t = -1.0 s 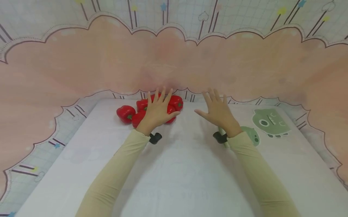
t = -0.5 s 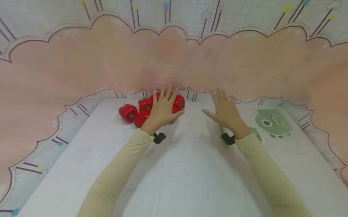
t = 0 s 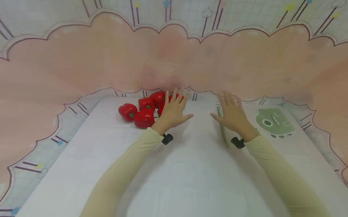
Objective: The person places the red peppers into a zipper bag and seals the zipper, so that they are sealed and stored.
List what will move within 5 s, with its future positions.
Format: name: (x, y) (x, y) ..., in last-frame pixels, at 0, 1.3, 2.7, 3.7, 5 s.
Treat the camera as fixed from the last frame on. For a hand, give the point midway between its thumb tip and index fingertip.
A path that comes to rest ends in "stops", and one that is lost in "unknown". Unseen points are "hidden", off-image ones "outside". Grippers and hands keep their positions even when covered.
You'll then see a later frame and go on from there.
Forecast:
clear zipper bag with green print: (257, 126) (259, 127) (259, 127) (255, 128) (248, 130)
left hand: (187, 105) (220, 113) (227, 115) (223, 112) (217, 108)
right hand: (212, 103) (224, 118) (227, 120) (231, 120) (226, 121)

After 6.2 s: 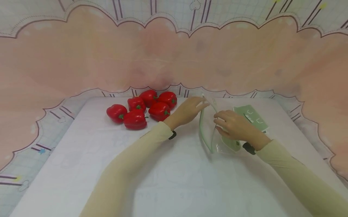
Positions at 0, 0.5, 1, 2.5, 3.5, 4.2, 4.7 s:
left hand: (202, 108) (200, 120) (202, 121) (199, 126) (198, 133) (194, 131) (197, 130)
right hand: (212, 124) (214, 120) (212, 118) (216, 120) (220, 119) (223, 121) (225, 121)

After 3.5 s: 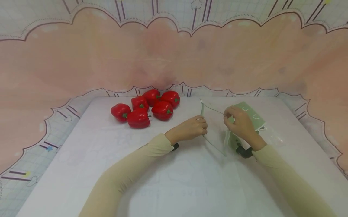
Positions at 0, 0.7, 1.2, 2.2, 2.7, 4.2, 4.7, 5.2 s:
left hand: (200, 132) (196, 130) (199, 128) (191, 122) (167, 112) (138, 117) (132, 117) (134, 119)

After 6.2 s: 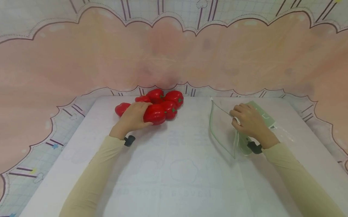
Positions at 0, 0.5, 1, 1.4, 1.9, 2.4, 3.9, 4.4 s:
red bell pepper: (154, 115) (157, 110) (168, 108) (187, 112) (207, 120) (216, 125) (221, 131) (222, 128)
left hand: (149, 115) (151, 111) (162, 107) (182, 112) (201, 119) (210, 124) (213, 124) (208, 125)

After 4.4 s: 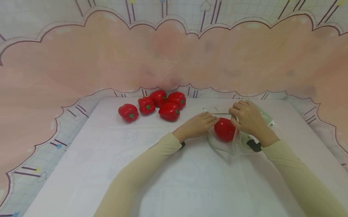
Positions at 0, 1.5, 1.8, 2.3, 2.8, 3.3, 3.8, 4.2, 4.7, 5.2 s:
red bell pepper: (169, 112) (169, 112) (169, 111) (170, 111) (170, 112) (171, 114) (174, 116) stops
left hand: (211, 126) (163, 113) (163, 111) (162, 111) (162, 112) (163, 115) (167, 116) stops

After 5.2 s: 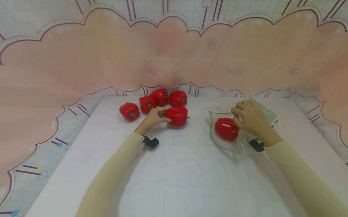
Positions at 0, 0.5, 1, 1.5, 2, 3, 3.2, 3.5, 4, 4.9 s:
red bell pepper: (177, 116) (188, 115) (205, 130) (213, 133) (220, 132) (224, 131) stops
left hand: (168, 113) (177, 114) (194, 126) (202, 128) (209, 127) (214, 123) (213, 122) (212, 122) (201, 118) (161, 102)

